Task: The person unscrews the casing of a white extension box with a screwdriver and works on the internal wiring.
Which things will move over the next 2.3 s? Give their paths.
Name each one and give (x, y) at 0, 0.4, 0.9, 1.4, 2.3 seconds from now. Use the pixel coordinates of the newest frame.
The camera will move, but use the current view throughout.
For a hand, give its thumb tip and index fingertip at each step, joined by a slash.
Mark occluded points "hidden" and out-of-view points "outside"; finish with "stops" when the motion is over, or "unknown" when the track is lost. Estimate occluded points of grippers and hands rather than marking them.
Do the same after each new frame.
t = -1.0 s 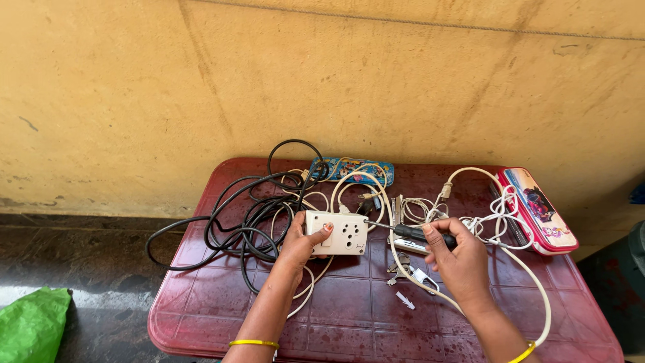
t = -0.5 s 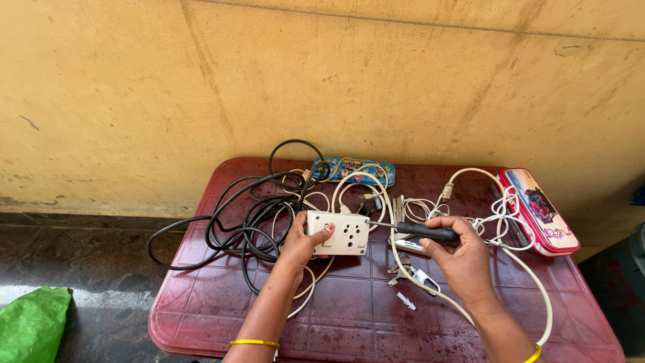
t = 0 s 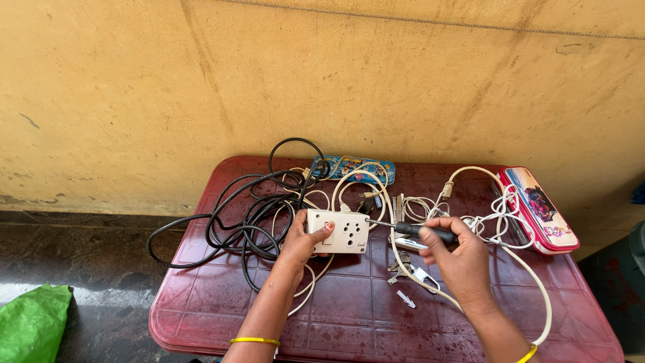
right hand: (422, 235)/(427, 226) (420, 237)/(426, 224) (420, 236)/(425, 223) (417, 251)/(422, 233) (419, 235)/(430, 228)

